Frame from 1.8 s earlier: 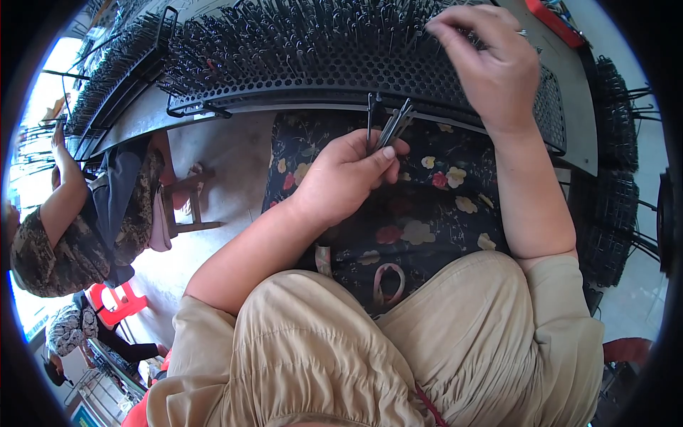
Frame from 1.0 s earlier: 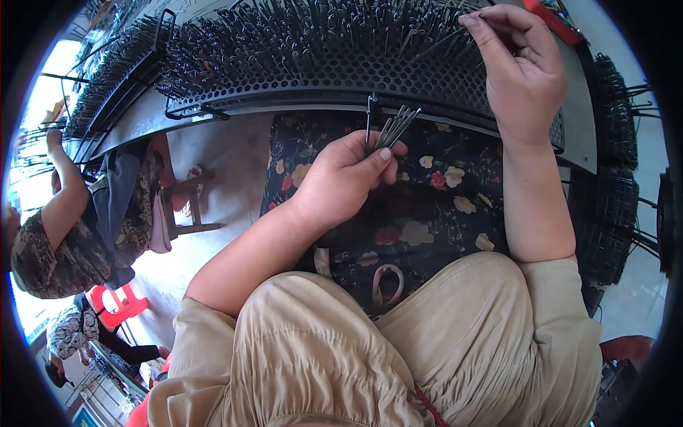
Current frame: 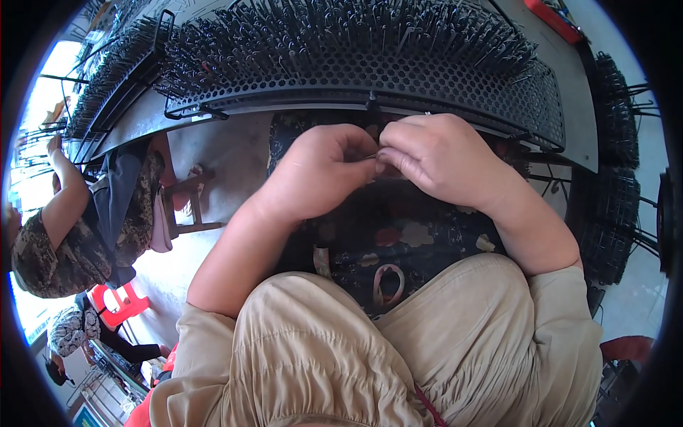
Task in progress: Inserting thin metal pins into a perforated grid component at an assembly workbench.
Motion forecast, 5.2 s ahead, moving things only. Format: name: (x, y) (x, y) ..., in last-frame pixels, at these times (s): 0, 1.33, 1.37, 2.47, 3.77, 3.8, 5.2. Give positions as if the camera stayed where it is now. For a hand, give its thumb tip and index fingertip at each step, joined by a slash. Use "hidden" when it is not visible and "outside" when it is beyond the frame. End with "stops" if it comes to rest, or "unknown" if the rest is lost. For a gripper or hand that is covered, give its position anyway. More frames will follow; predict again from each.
small bunch of thin metal pins: (374, 156) (388, 112) (389, 111) (390, 103) (387, 108) (387, 108) (409, 114)
thin metal pin: hidden hidden hidden (412, 99) (435, 45) (435, 44) hidden
left hand: (380, 165)/(378, 156) (386, 126)/(398, 127) (387, 126)/(399, 127) (390, 119)/(399, 121) (388, 123)/(400, 126) (388, 123)/(400, 126) (404, 135)/(419, 141)
right hand: (390, 156)/(397, 149) (480, 29)/(499, 22) (479, 28)/(498, 20) (433, 73)/(426, 55) (444, 39)/(440, 22) (445, 37)/(442, 20) (476, 66)/(468, 47)

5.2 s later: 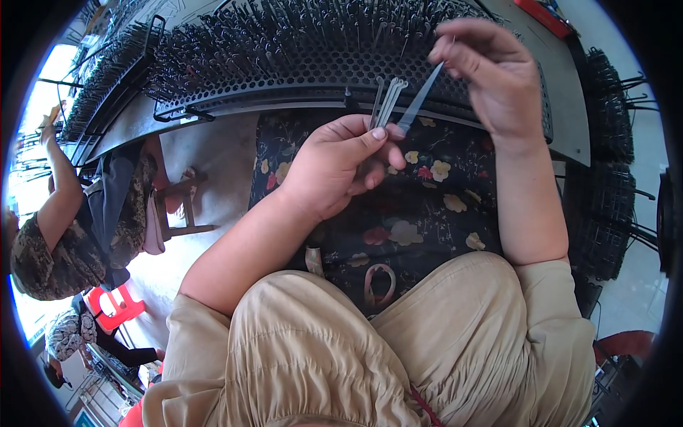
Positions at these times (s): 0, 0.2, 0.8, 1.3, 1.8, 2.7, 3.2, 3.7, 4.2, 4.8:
small bunch of thin metal pins: (385, 109) (380, 111) (377, 106) (378, 108) (381, 110) (389, 113) (404, 112) (487, 58) (456, 51) hidden
thin metal pin: (422, 94) (458, 41) hidden hidden hidden hidden hidden hidden hidden hidden
thin metal pin: hidden hidden hidden (459, 55) (451, 40) hidden hidden hidden hidden hidden
left hand: (381, 129)/(397, 135) (379, 130)/(390, 134) (373, 124)/(390, 133) (375, 128)/(392, 136) (376, 128)/(392, 136) (382, 129)/(404, 130) (386, 136)/(400, 136) (391, 153)/(390, 138) (391, 156)/(392, 141) (387, 152)/(387, 139)
right hand: (450, 57)/(441, 38) (479, 34)/(485, 13) (429, 60)/(423, 44) (473, 37)/(480, 19) (460, 35)/(479, 21) (397, 104)/(392, 83) (438, 77)/(430, 59) (522, 57)/(522, 44) (471, 44)/(465, 30) (480, 37)/(478, 24)

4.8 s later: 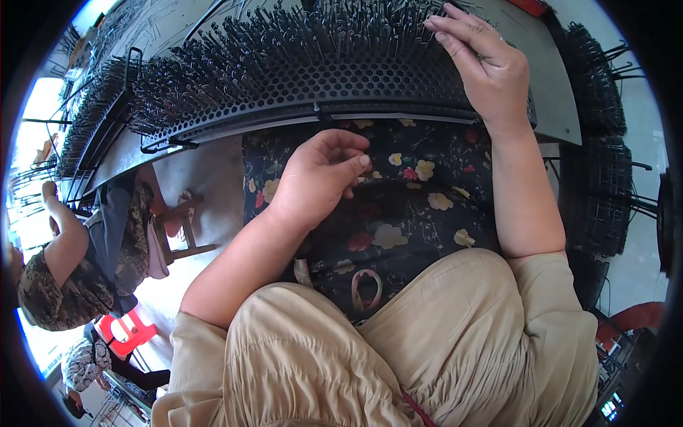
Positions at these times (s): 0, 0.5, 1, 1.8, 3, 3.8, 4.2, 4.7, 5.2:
left hand: (367, 159)/(367, 145) (333, 156)/(332, 143) (297, 173)/(281, 145) (300, 174)/(287, 137) (304, 174)/(296, 142) (301, 182)/(288, 143) (301, 180)/(286, 143) (295, 180)/(290, 147) (293, 170)/(290, 139)
right hand: (444, 30)/(440, 17) (498, 22)/(489, 5) (490, 48)/(496, 10) outside outside outside outside outside outside

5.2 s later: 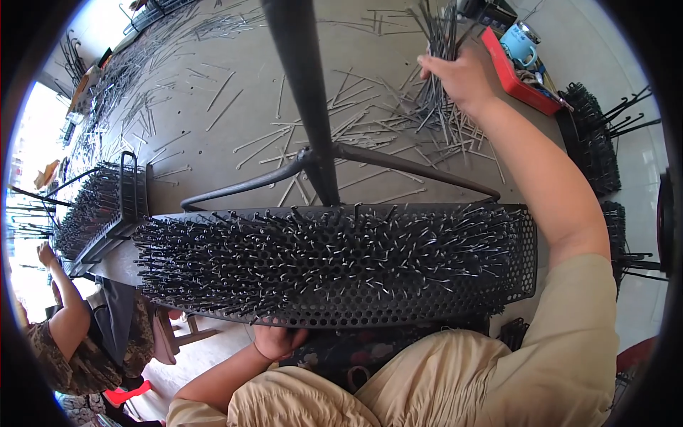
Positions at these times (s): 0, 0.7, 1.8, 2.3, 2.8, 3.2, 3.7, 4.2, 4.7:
large bundle of thin metal pins: (441, 64) (542, 52) (475, 384) (497, 343) (497, 359) (482, 380) (494, 375) (531, 350) (499, 334)
left hand: (305, 321)/(301, 298) (305, 316)/(298, 311) (426, 385)/(421, 383) (456, 366)/(445, 351) (463, 394)/(450, 379) (430, 391)/(424, 387) (382, 348)/(388, 331) (400, 320)/(397, 309) (491, 368)/(461, 330)
right hand: (421, 57)/(427, 57) (546, 16)/(551, 28) (463, 387)/(458, 374) (486, 353)/(477, 343) (493, 356)/(485, 349) (479, 373)/(474, 360) (499, 367)/(495, 351) (542, 335)/(540, 322) (493, 337)/(492, 325)

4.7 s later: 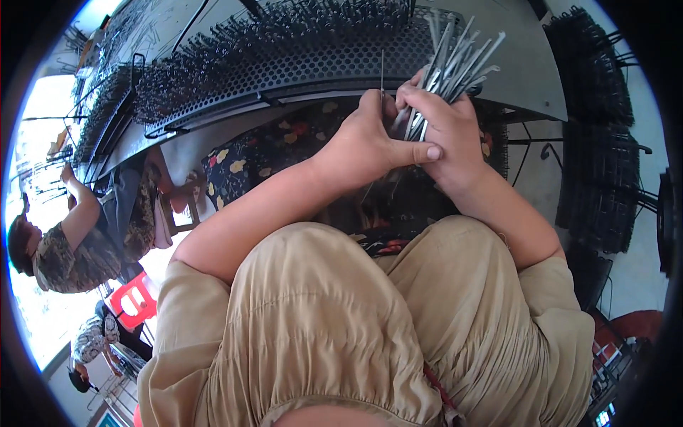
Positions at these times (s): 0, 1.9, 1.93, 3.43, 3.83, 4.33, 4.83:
large bundle of thin metal pins: (429, 105) outside outside outside outside hidden hidden
left hand: (430, 149)/(395, 117) outside outside outside outside unknown
right hand: (411, 94)/(411, 86) outside outside outside unknown

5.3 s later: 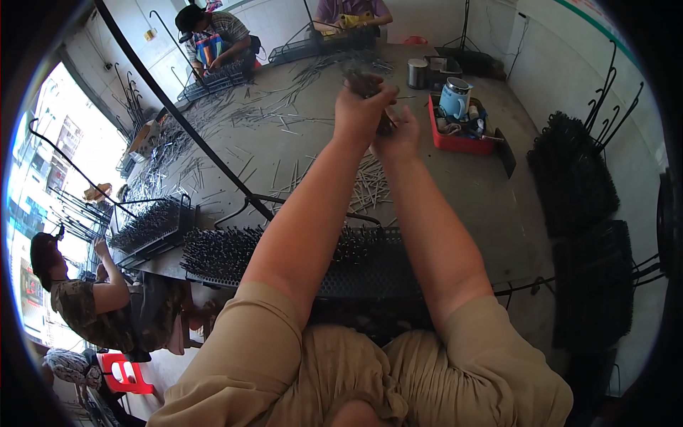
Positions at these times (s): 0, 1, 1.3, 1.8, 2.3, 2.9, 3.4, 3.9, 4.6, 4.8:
large bundle of thin metal pins: (370, 98) (309, 286) (252, 273) (288, 316) (298, 316) (301, 316) stops
few thin metal pins: hidden hidden hidden (318, 313) (327, 316) (350, 265) (334, 264) (340, 262) hidden hidden
left hand: (392, 90)/(384, 86) (332, 301)/(335, 302) (278, 276)/(283, 265) (303, 324)/(304, 323) (318, 327)/(319, 325) (320, 328)/(320, 328) (321, 329)/(321, 330) (319, 327)/(319, 328) (325, 329)/(325, 327) (326, 329)/(326, 329)
right hand: (403, 106)/(379, 94) (363, 266)/(359, 252) (324, 266)/(301, 273) (318, 305)/(318, 295) (333, 302)/(332, 292) (363, 257)/(360, 250) (339, 257)/(335, 248) (344, 257)/(342, 244) (332, 302)/(330, 286) (357, 282)/(357, 272)

